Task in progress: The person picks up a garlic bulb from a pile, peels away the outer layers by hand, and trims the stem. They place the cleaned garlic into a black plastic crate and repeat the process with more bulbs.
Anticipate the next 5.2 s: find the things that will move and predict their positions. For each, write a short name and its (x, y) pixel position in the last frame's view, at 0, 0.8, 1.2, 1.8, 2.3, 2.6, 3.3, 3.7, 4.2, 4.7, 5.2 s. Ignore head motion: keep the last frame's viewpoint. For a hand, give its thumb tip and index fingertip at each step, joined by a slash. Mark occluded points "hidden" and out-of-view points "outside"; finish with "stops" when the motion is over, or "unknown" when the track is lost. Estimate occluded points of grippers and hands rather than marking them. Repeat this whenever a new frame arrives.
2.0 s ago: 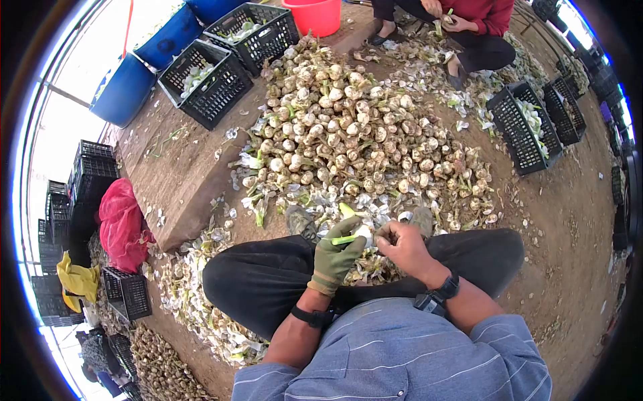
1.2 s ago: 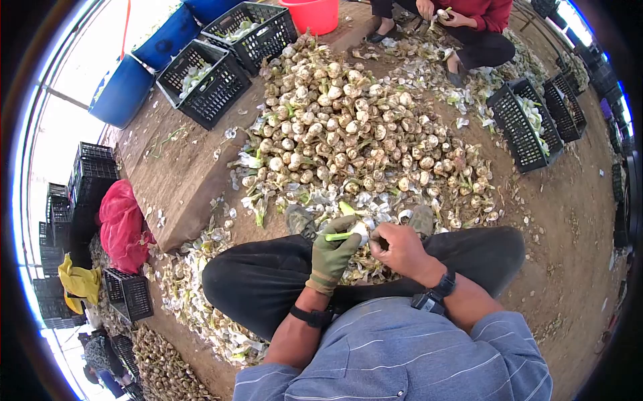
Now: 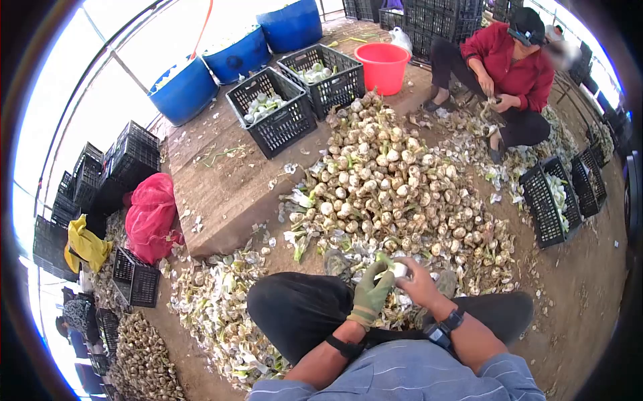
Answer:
purple-tinged garlic bulb: hidden hidden hidden (465, 232) (403, 278) (400, 287) (400, 288) (396, 284) (394, 289) (400, 291) (397, 287)
left hand: (389, 273)/(385, 264) (377, 265)/(377, 257) (394, 265)/(391, 258) (410, 266)/(405, 256) (414, 290)/(401, 262) (403, 295)/(400, 267) (409, 301)/(402, 271) (401, 292)/(400, 270) (396, 283)/(403, 276) (399, 297)/(409, 276) (395, 287)/(402, 275)
right hand: (394, 281)/(398, 261) (409, 256)/(418, 261) (492, 252)/(491, 244) (473, 223)/(470, 226) (414, 271)/(410, 265) (412, 278)/(406, 270) (415, 288)/(409, 275) (412, 285)/(409, 273) (413, 290)/(409, 284) (428, 264)/(423, 258) (422, 288)/(426, 276)

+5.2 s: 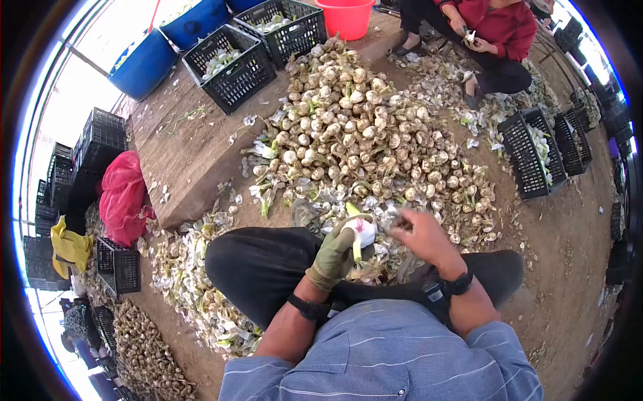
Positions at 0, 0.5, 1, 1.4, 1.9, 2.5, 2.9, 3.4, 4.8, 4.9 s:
purple-tinged garlic bulb: (361, 233) (364, 236) (372, 243) (372, 236) (376, 236) (370, 228) (368, 236) (365, 229) (366, 203) (371, 210)
small knife: (395, 222) (382, 232) (394, 226) hidden hidden hidden (382, 231) hidden hidden hidden
left hand: (358, 233)/(367, 219) (369, 239)/(375, 228) (375, 249)/(376, 231) (373, 242)/(372, 222) (377, 248)/(374, 223) (369, 239)/(359, 207) (380, 253)/(372, 231) (375, 240)/(366, 214) (335, 210)/(342, 205) (332, 209)/(336, 203)
right hand: (391, 233)/(395, 219) (381, 242)/(390, 236) (386, 226)/(398, 220) (395, 212)/(402, 206) (385, 218)/(393, 217) (376, 222)/(379, 209) (370, 233)/(376, 225) (384, 214)/(383, 206) (367, 197)/(367, 186) (373, 201)/(375, 200)

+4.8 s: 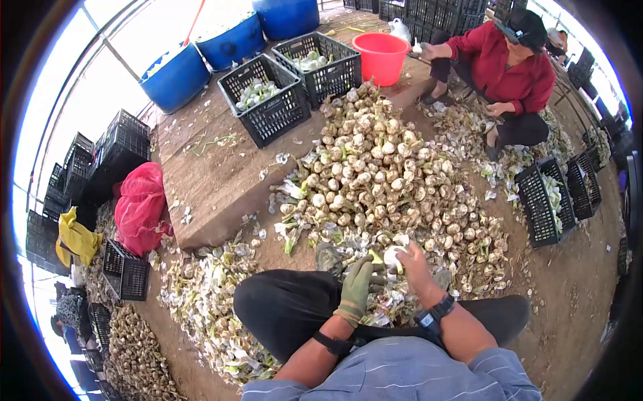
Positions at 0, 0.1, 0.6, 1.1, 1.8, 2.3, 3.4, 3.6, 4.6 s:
purple-tinged garlic bulb: (395, 257) (397, 262) (332, 58) hidden hidden hidden hidden hidden hidden
garlic bulb with long stem: hidden hidden hidden hidden hidden (408, 250) (401, 287) (403, 289) (392, 287)
left hand: (368, 263)/(373, 257) (366, 262)/(368, 255) (371, 262)/(369, 253) (381, 263)/(385, 260) (384, 263)/(385, 264) (392, 257)/(388, 249) (408, 295)/(406, 274) (410, 298)/(412, 277) (391, 283)/(395, 271)
right hand: (397, 252)/(397, 241) (400, 254)/(400, 252) (364, 104)/(365, 110) (421, 266)/(428, 261) (423, 202)/(430, 197) (421, 251)/(419, 248) (415, 283)/(411, 276) (417, 283)/(413, 277) (412, 288)/(411, 279)

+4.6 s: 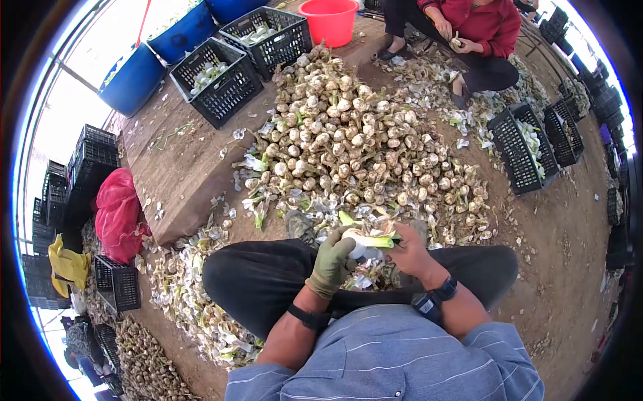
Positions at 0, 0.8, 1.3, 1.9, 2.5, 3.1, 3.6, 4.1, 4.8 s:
garlic bulb with long stem: (355, 244) (362, 245) (367, 239) (359, 249) (352, 245) (348, 249) (340, 240) (357, 229) (269, 111)
small knife: hidden (387, 241) (392, 237) (387, 238) (381, 240) (369, 245) (383, 244) hidden hidden
left hand: (351, 240)/(357, 227) (361, 245)/(367, 232) (359, 241)/(366, 228) (353, 243)/(364, 232) (340, 238)/(359, 234) (344, 233)/(357, 243) (325, 228)/(350, 225) (363, 242)/(346, 217) (337, 226)/(331, 216)
right hand: (376, 243)/(374, 233) (378, 249)/(389, 239) (383, 244)/(384, 238) (405, 243)/(393, 238) (374, 249)/(379, 230) (362, 251)/(370, 243) (384, 248)/(383, 236) (361, 230)/(354, 217) (280, 111)/(278, 114)

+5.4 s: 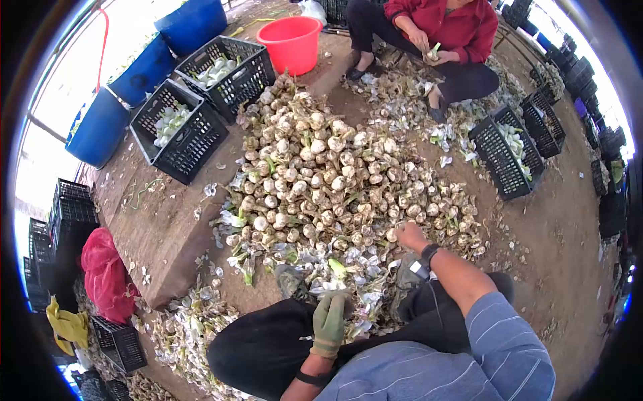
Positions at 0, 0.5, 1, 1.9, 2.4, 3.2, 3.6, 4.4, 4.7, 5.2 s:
large garlic bulb: hidden hidden (366, 281) (369, 327) (364, 320) (357, 319) (367, 330) (366, 333) (373, 329) (368, 325)
small knife: hidden hidden hidden hidden hidden hidden hidden (381, 330) (383, 325) (387, 317)
left hand: (339, 297)/(349, 295) (339, 288)/(342, 287) (364, 300)/(349, 277) (377, 334)/(358, 313) (374, 331)/(362, 304) (360, 326)/(359, 301) (361, 336)/(368, 311) (367, 331)/(375, 318) (370, 334)/(378, 315) (371, 330)/(369, 310)
right hand: (394, 232)/(398, 234) (388, 195)/(388, 193) (384, 270)/(380, 269) (383, 318)/(376, 311) (379, 316)/(375, 302) (376, 323)/(377, 309) (408, 291)/(407, 281) (384, 330)/(381, 327) (399, 302)/(395, 305) (383, 327)/(379, 311)

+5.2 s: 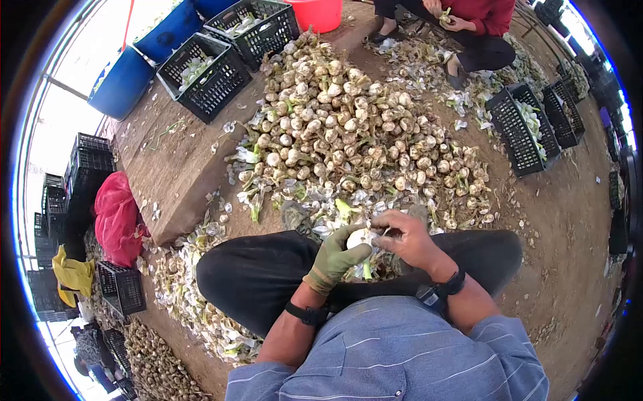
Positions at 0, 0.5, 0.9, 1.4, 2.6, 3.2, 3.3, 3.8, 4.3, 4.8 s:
large garlic bulb: (362, 242) (361, 245) (373, 255) (363, 238) (363, 221) (354, 226) (351, 227) (349, 232) (351, 236) (372, 239)
small knife: (382, 232) (383, 235) (394, 221) (386, 229) hidden hidden hidden (375, 227) (376, 234) hidden
left hand: (364, 247)/(365, 229) (367, 249)/(366, 235) (375, 258)/(377, 244) (360, 236)/(363, 226) (360, 233)/(354, 226) (361, 244)/(341, 205) (361, 244)/(340, 206) (357, 246)/(344, 211) (358, 248)/(345, 214) (376, 256)/(364, 227)
right hand: (377, 242)/(374, 225) (379, 240)/(378, 232) (389, 224)/(392, 217) (382, 235)/(379, 225) (377, 219)/(366, 215) (368, 211)/(349, 215) (367, 213)/(353, 221) (368, 232)/(370, 223) (366, 241)/(371, 237) (382, 243)/(376, 228)

